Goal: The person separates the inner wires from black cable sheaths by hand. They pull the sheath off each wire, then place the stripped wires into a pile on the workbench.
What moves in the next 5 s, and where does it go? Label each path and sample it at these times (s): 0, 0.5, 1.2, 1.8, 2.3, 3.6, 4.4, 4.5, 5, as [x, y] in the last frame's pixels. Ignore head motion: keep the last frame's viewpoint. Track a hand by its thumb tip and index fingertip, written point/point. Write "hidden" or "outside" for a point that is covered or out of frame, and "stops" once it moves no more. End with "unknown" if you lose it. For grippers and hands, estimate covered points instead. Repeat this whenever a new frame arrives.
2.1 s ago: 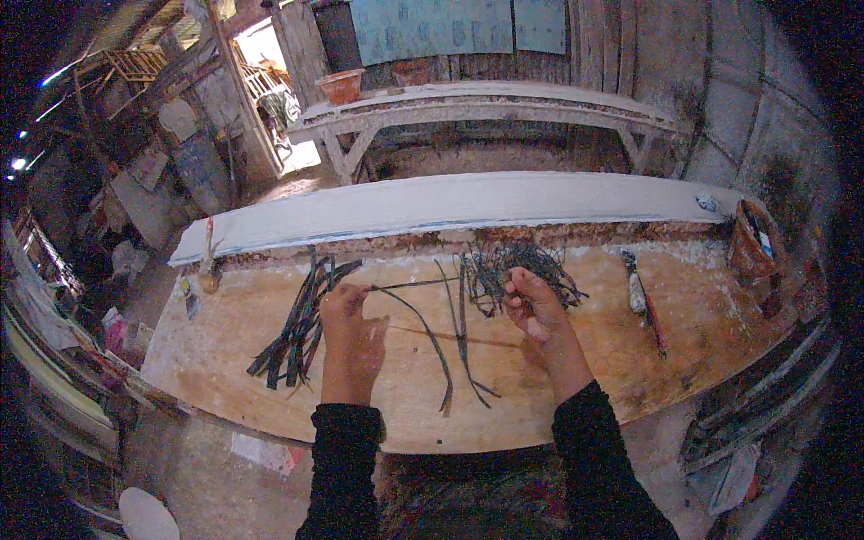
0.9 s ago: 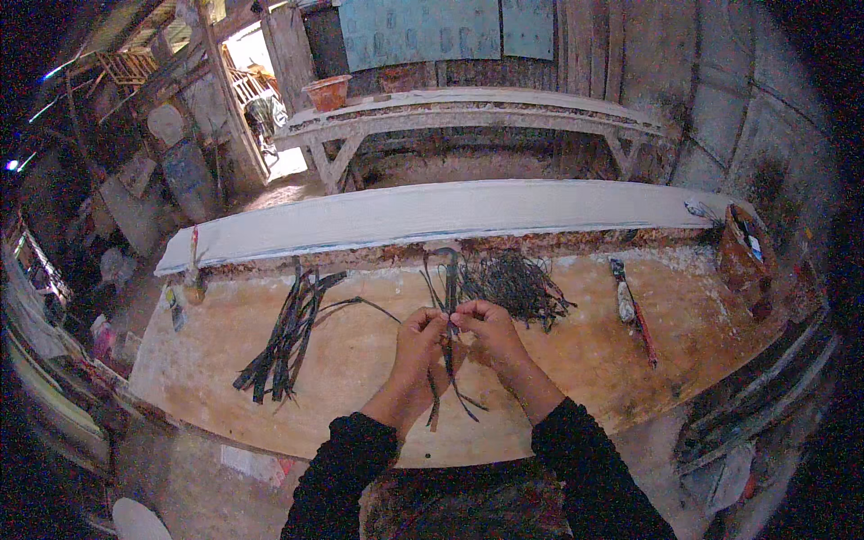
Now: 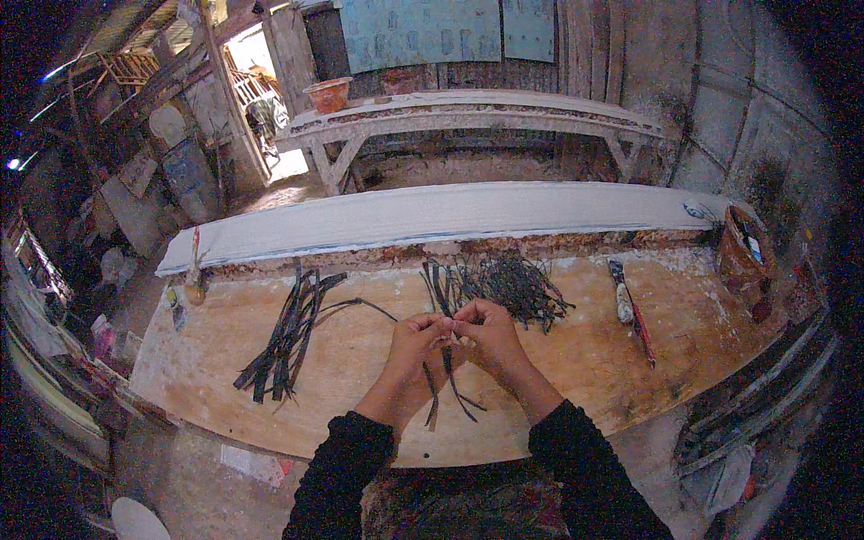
black cable strip: [441, 297] [446, 300] [487, 332] [436, 300] [438, 299] [429, 292] [448, 293] stops
left hand: [449, 322]/[452, 324] [449, 325]/[452, 327] [470, 362]/[468, 363] [435, 317]/[444, 319] [438, 317]/[445, 320] [441, 313]/[436, 316] [446, 319]/[442, 315] stops
right hand: [450, 324]/[456, 321] [455, 316]/[459, 313] [496, 293]/[505, 287] [451, 330]/[447, 319] [449, 333]/[446, 326] [451, 318]/[450, 323] [454, 317]/[450, 315] [451, 318]/[449, 318] [455, 314]/[453, 311]

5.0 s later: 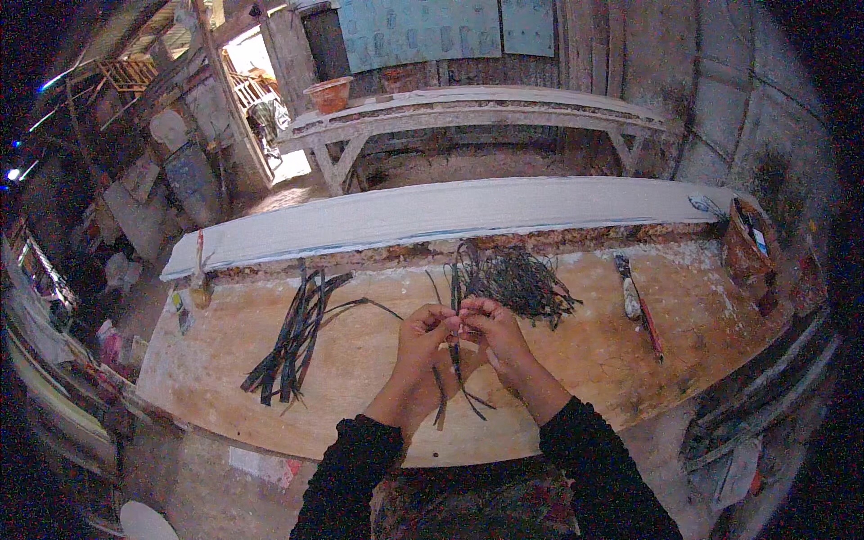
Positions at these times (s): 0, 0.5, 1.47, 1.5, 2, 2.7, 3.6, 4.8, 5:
black cable strip: [456, 293] [445, 285] [455, 316] [455, 317] [453, 313] [454, 313] [453, 315] [454, 322] [452, 323]
right hand: [463, 311]/[461, 309] [452, 326]/[451, 332] [459, 320]/[461, 319] [459, 321]/[461, 319] [461, 324]/[457, 316] [458, 316]/[458, 311] [456, 322]/[455, 311] [457, 321]/[461, 319] [456, 324]/[462, 321]

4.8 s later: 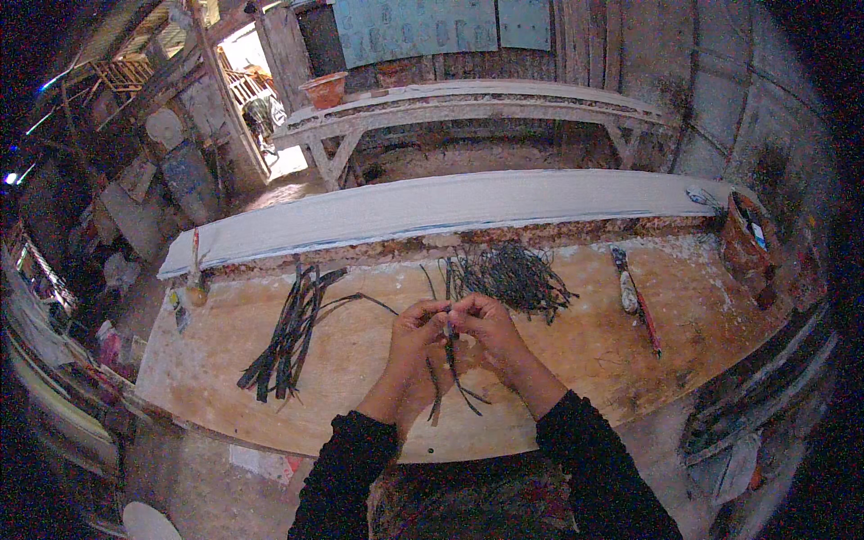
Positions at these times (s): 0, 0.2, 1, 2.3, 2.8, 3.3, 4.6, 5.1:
black cable strip: [447, 317] [445, 318] [442, 323] [445, 332] [464, 298] [452, 309] [475, 320] [428, 304]
left hand: [445, 314]/[446, 305] [446, 316]/[449, 306] [431, 307]/[433, 308] [440, 309]/[440, 307] [457, 323]/[454, 301] [435, 310]/[432, 297] [465, 344]/[457, 342] [409, 299]/[404, 302]
right hand: [450, 316]/[454, 314] [449, 319]/[455, 316] [442, 323]/[448, 316] [444, 321]/[450, 312] [464, 298]/[476, 278] [452, 315]/[457, 300] [479, 297]/[480, 278] [452, 318]/[454, 312]

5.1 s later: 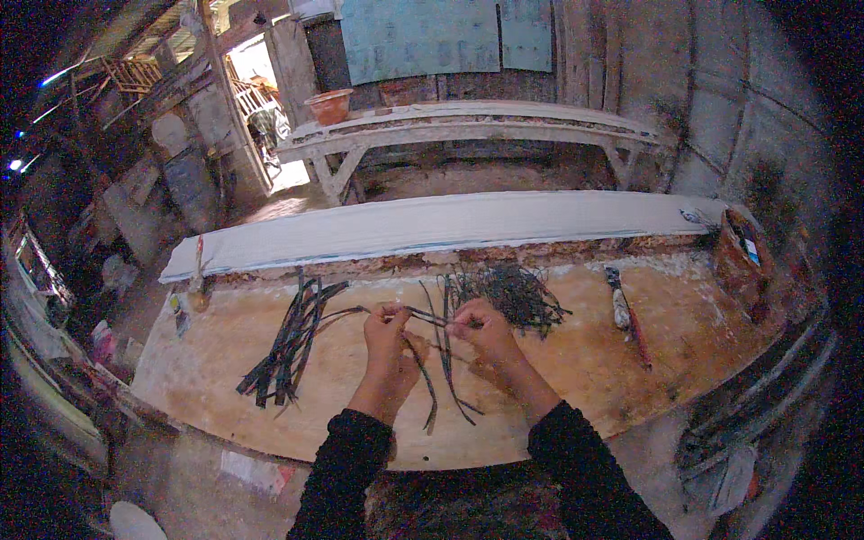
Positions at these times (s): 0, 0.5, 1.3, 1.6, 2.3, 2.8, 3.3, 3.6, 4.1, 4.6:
black cable strip: [427, 317] [427, 327] [465, 314] [414, 327] [466, 335] [433, 315] [424, 335] [456, 327] [479, 334] [416, 333]
left hand: [408, 311]/[403, 314] [416, 315]/[415, 316] [447, 337]/[439, 338] [402, 308]/[397, 313] [458, 347]/[454, 346] [411, 313]/[405, 315] [421, 316]/[417, 318] [444, 330]/[439, 326] [474, 367]/[472, 364] [410, 311]/[406, 311]
right hand: [449, 331]/[451, 325] [436, 353]/[438, 348] [478, 299]/[480, 295] [429, 358]/[427, 350] [464, 314]/[470, 308] [457, 322]/[457, 315] [430, 366]/[429, 357] [464, 316]/[472, 315] [476, 300]/[477, 299] [426, 361]/[425, 355]

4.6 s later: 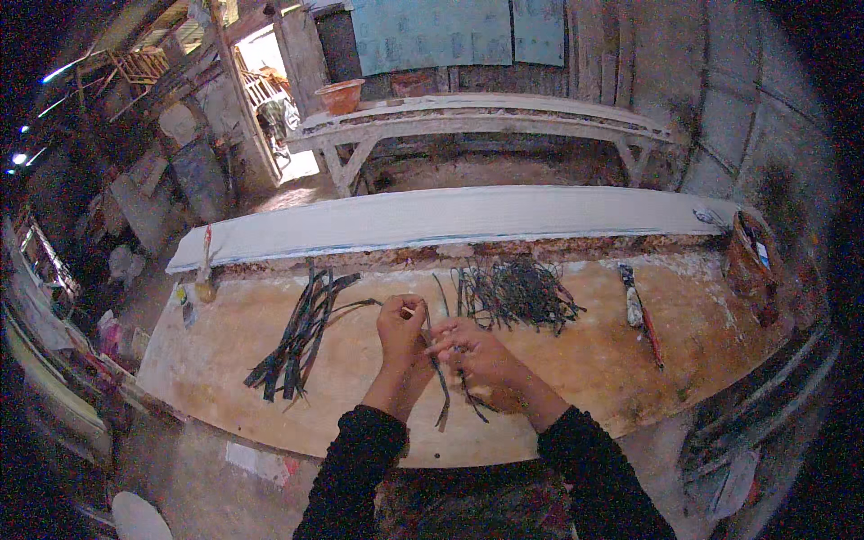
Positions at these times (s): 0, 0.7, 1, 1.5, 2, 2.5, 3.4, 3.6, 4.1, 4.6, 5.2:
black cable strip: [428, 328] [472, 325] [486, 330] [482, 313] [421, 329] [466, 328] [481, 330] [457, 305] [428, 323] [434, 313] [507, 293]
left hand: [422, 305]/[418, 305] [460, 332]/[460, 328] [480, 355]/[486, 350] [460, 327]/[457, 328] [422, 306]/[417, 307] [456, 330]/[455, 328] [475, 352]/[471, 357] [436, 310]/[434, 313] [403, 295]/[402, 303] [404, 298]/[403, 300] [463, 347]/[449, 340]
right hand: [438, 357]/[438, 351] [480, 310]/[483, 305] [488, 296]/[487, 292] [494, 296]/[497, 294] [432, 356]/[428, 359] [472, 315]/[480, 314] [478, 308]/[485, 304] [476, 308]/[486, 308] [446, 346]/[453, 345] [457, 329]/[466, 330] [517, 290]/[529, 289]

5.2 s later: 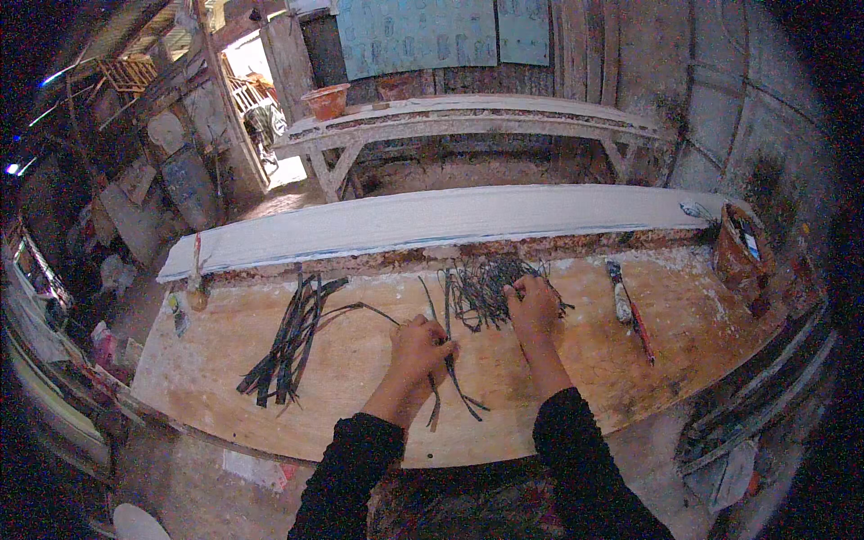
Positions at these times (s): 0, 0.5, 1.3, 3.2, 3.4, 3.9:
black cable strip: [448, 327] [448, 311] [442, 294] [453, 293] [447, 291] [433, 305]
thin black cable strip: [433, 312] [419, 335] [424, 351] stops
curved black cable strip: [400, 325] [403, 339] [401, 362] stops
left hand: [454, 347]/[441, 341] [444, 335]/[436, 331] [407, 309]/[410, 299] [406, 319]/[409, 314] [406, 318]/[408, 311] [435, 318]/[440, 316]
right hand: [507, 290]/[518, 288] [477, 312]/[471, 295] [495, 297]/[490, 277] [539, 275]/[528, 269] [540, 267]/[532, 256] [464, 310]/[461, 309]

